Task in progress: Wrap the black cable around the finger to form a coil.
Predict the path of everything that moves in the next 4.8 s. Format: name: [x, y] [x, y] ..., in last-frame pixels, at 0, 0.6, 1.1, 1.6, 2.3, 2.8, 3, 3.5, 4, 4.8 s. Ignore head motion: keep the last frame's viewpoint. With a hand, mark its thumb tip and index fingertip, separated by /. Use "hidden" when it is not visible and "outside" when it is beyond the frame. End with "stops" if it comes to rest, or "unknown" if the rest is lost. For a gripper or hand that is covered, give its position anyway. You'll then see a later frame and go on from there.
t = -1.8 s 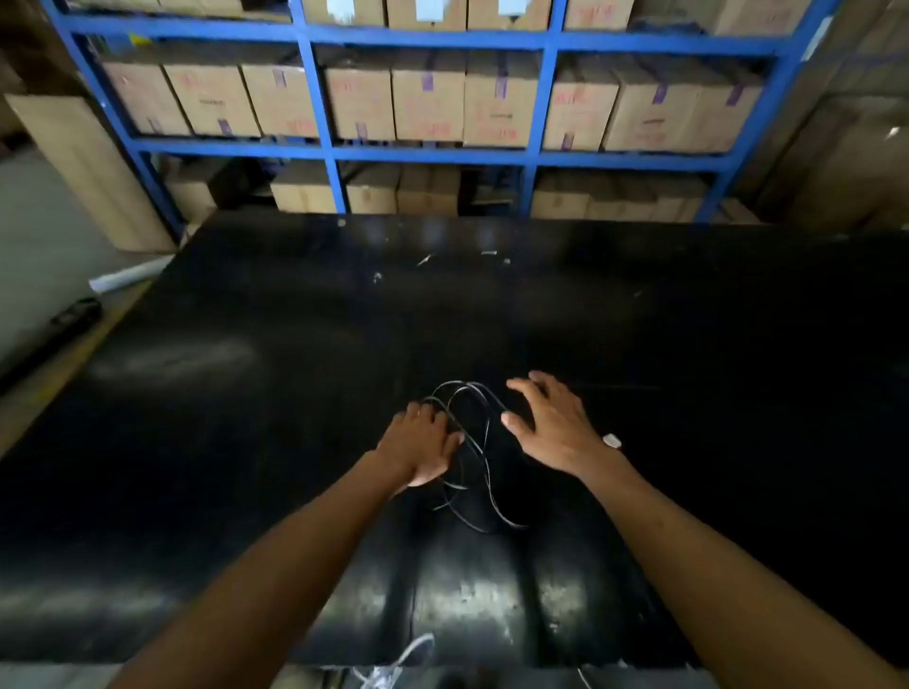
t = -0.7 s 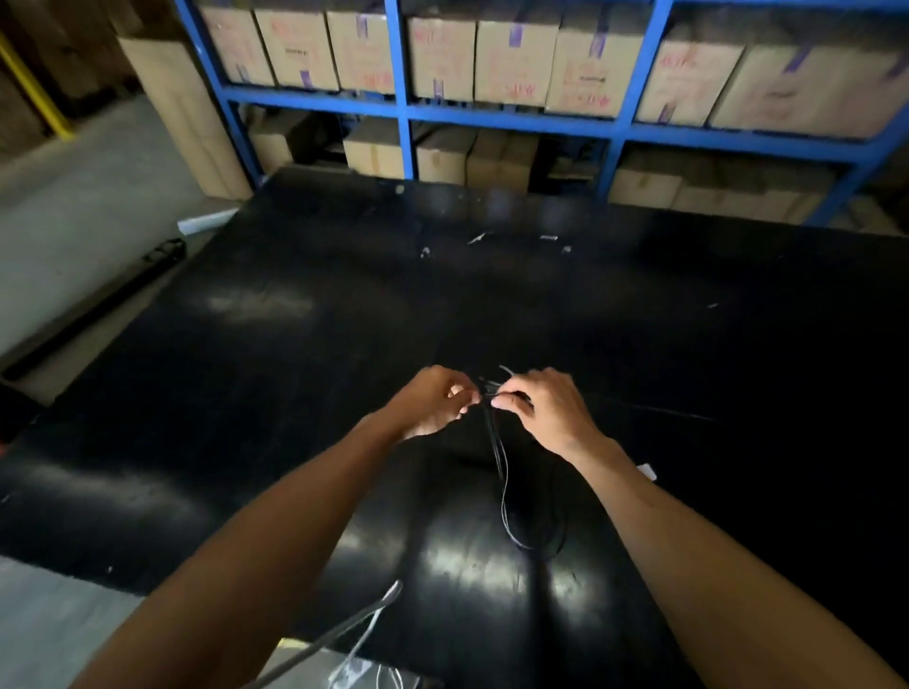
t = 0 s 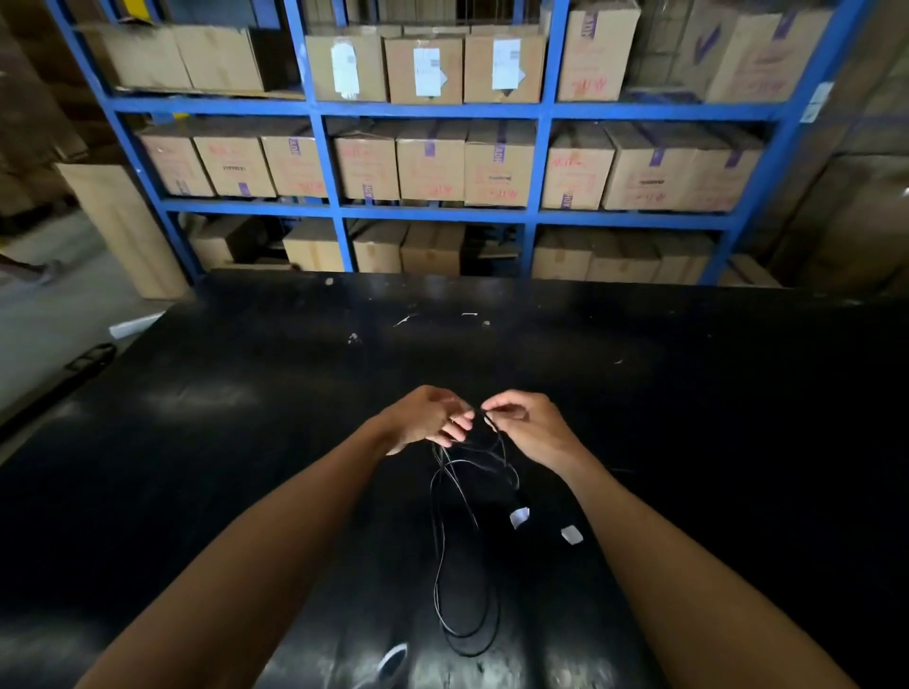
black cable: [460, 519] [468, 497] [474, 486] [483, 501] [495, 486] [519, 457] [531, 455] [500, 445] [513, 433] [495, 396]
left hand: [462, 408]/[470, 419] [461, 369]/[471, 377] [465, 370]/[483, 383] [522, 377]/[549, 436] [524, 327]/[559, 334] [421, 314]/[441, 316] [475, 345]/[508, 352] [410, 239]/[459, 237] [468, 331]/[499, 333] [402, 261]/[429, 263]
right hand: [488, 420]/[480, 412] [505, 405]/[510, 392] [509, 369]/[496, 369] [511, 375]/[495, 371] [479, 426]/[478, 433] [552, 349]/[543, 366] [530, 286]/[524, 293] [478, 380]/[465, 389] [529, 255]/[522, 271] [491, 334]/[486, 353]

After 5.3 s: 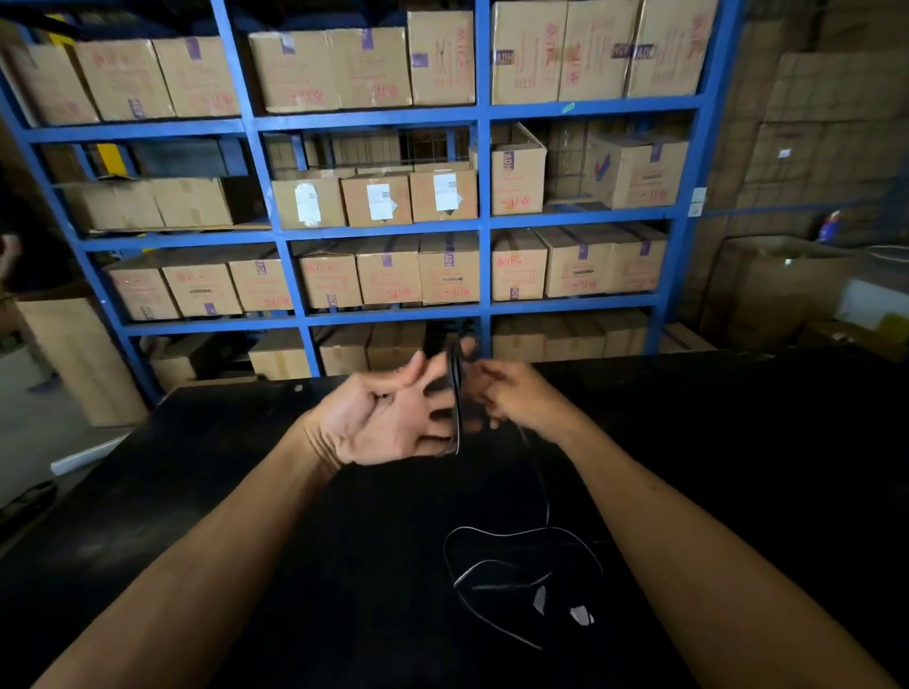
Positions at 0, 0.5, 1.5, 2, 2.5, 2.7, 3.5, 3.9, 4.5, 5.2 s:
black cable: [462, 426] [415, 395] [447, 391] [419, 455] [441, 387] [435, 353] [420, 428] [456, 453] [364, 378] [432, 410]
left hand: [432, 367]/[476, 363] [342, 322]/[378, 317] [414, 346]/[453, 338] [409, 399]/[435, 413] [414, 345]/[466, 337] [400, 308]/[446, 300] [414, 384]/[440, 404] [438, 406]/[484, 416] [339, 328]/[371, 334] [405, 370]/[456, 371]
right hand: [462, 373]/[452, 382] [452, 439]/[439, 448] [455, 425]/[447, 429] [468, 407]/[468, 408] [455, 414]/[443, 417] [457, 453]/[426, 438] [470, 400]/[446, 396] [474, 360]/[463, 345] [434, 444]/[431, 450] [443, 365]/[433, 366]

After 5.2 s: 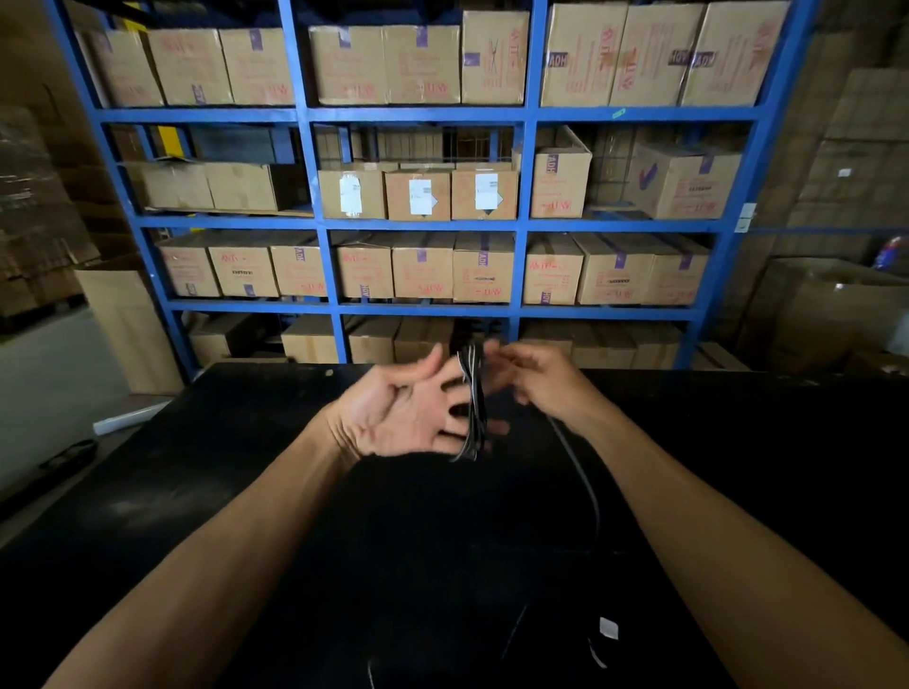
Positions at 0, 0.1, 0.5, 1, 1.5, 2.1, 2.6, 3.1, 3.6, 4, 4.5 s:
black cable: [474, 402] [465, 370] [414, 362] [481, 439] [411, 351] [494, 439] [444, 370] [447, 379] [463, 390] [477, 389] [497, 384]
left hand: [453, 360]/[501, 366] [436, 326]/[483, 324] [391, 315]/[421, 329] [465, 402]/[506, 415] [387, 310]/[421, 319] [480, 398]/[522, 413] [425, 330]/[474, 329] [429, 341]/[431, 373] [450, 346]/[443, 384] [459, 339]/[482, 381] [484, 405]/[489, 401]
right hand: [487, 359]/[478, 360] [477, 378]/[463, 375] [468, 411]/[461, 435] [492, 372]/[490, 375] [477, 420]/[471, 437] [503, 379]/[492, 379] [478, 405]/[467, 395] [471, 418]/[473, 388] [478, 387]/[471, 368] [491, 387]/[482, 380] [516, 381]/[524, 408]

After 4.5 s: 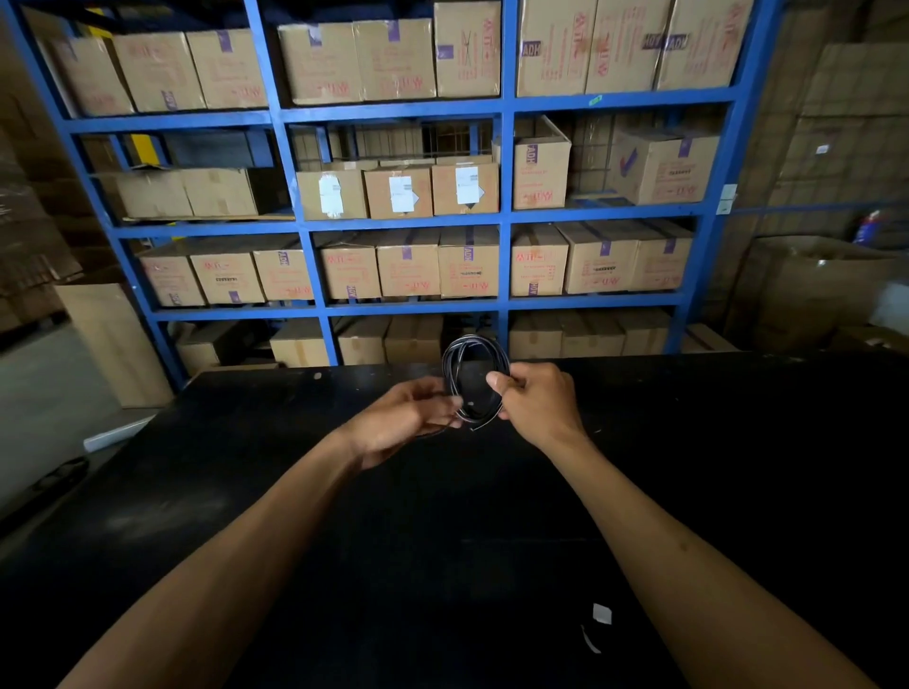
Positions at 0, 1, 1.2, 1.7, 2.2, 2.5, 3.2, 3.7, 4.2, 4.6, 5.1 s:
black cable: [474, 379] [466, 382] [469, 381] [475, 370] [486, 367] [484, 360] [489, 373] [480, 378] [482, 427] [488, 448] [513, 466]
left hand: [461, 401]/[467, 397] [459, 388]/[466, 380] [463, 397]/[469, 385] [492, 422]/[475, 382] [477, 407]/[473, 385] [474, 393]/[471, 375] [478, 400]/[478, 392] [469, 400]/[473, 397] [477, 401]/[482, 373] [479, 418]/[486, 403] [496, 438]/[504, 433]
right hand: [494, 375]/[502, 401] [484, 380]/[498, 401] [487, 377]/[500, 402] [493, 372]/[492, 384] [499, 380]/[498, 383] [496, 372]/[503, 391] [502, 375]/[514, 363] [487, 423]/[479, 383] [497, 414]/[493, 423] [503, 417]/[498, 434] [528, 429]/[513, 441]

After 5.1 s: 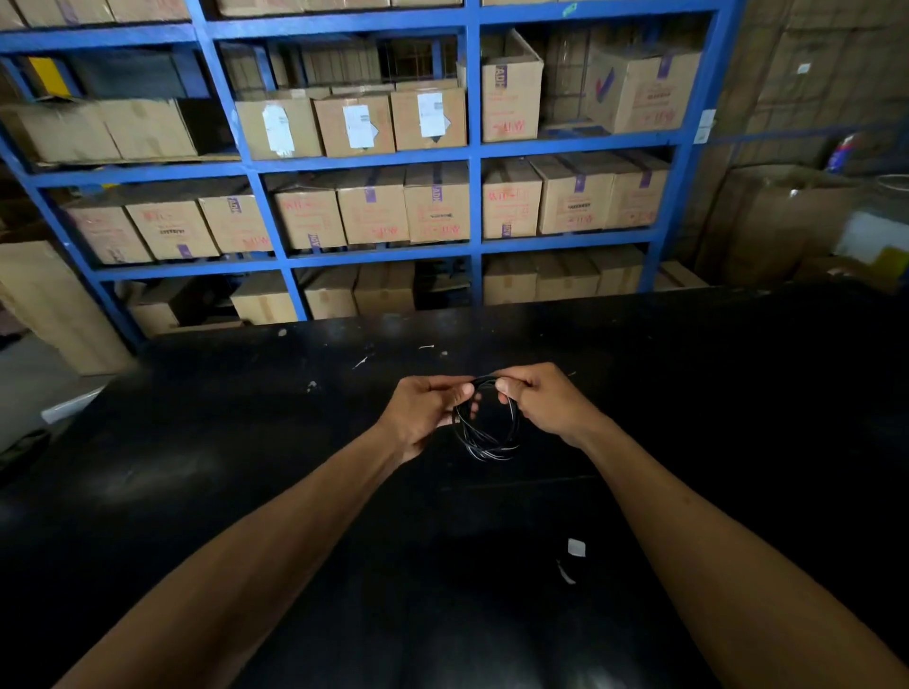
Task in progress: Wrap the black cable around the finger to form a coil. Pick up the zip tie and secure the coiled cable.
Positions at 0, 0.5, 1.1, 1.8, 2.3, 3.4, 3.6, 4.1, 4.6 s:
black cable: [486, 419] [503, 472] [498, 509] [494, 445] [498, 432] [473, 417] [472, 416] [489, 406] [484, 380]
black tie strap with white patch: [577, 550] [577, 550] [571, 537] [506, 453] [495, 413] [469, 373] [468, 372] [485, 366] [490, 344]
left hand: [467, 392]/[476, 385] [487, 444]/[494, 442] [486, 482]/[491, 480] [479, 417]/[483, 411] [483, 403]/[492, 397] [463, 388]/[467, 381] [463, 387]/[465, 378] [476, 385]/[484, 376] [479, 355]/[490, 345]
right hand: [500, 380]/[486, 393] [518, 437]/[513, 448] [571, 542]/[584, 541] [507, 447]/[507, 453] [497, 429]/[488, 427] [477, 400]/[476, 381] [484, 391]/[475, 380] [504, 377]/[496, 371] [502, 342]/[491, 338]

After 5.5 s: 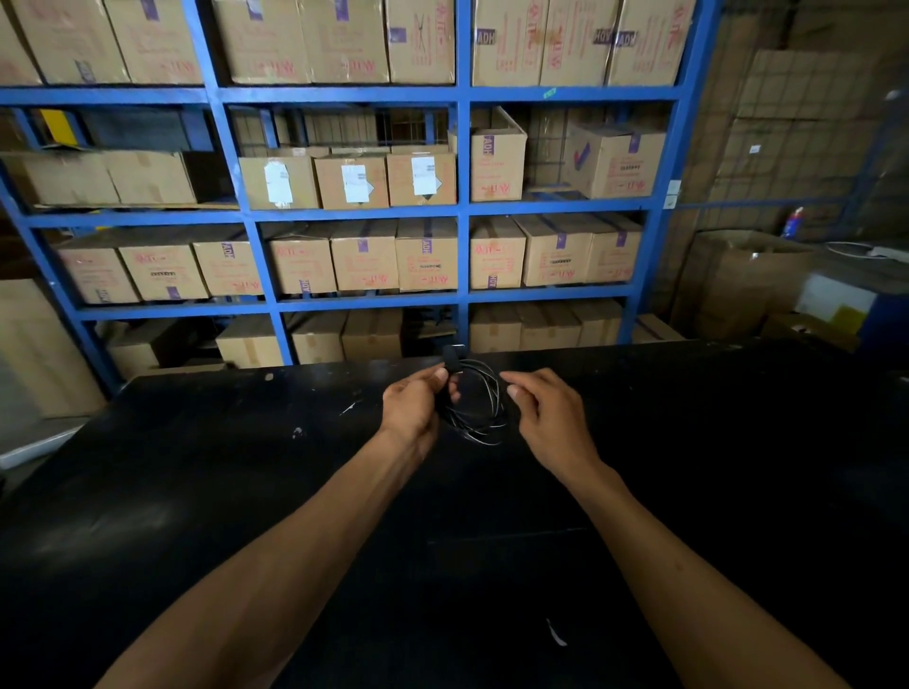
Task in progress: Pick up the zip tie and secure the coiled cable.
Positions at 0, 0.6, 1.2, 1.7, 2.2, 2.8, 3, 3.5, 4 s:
black cable: [473, 401] [479, 398] [488, 426] [477, 435] [476, 428] [475, 450] [476, 459] [501, 489] [497, 511]
black tie strap with white patch: [453, 357] [456, 355] [446, 433] [438, 460] [451, 470] [447, 490] [442, 496] [482, 523] [473, 544]
left hand: [443, 377]/[453, 370] [447, 379]/[453, 367] [461, 373]/[460, 359] [468, 403]/[476, 391] [460, 384]/[475, 399] [474, 437]/[466, 399] [462, 425]/[466, 408] [494, 457]/[494, 458] [490, 481]/[492, 478]
right hand: [516, 390]/[506, 372] [516, 398]/[506, 384] [522, 394]/[510, 365] [498, 388]/[494, 382] [499, 400]/[491, 374] [487, 418]/[486, 404] [489, 428]/[485, 416] [517, 462]/[508, 452] [543, 476]/[533, 484]

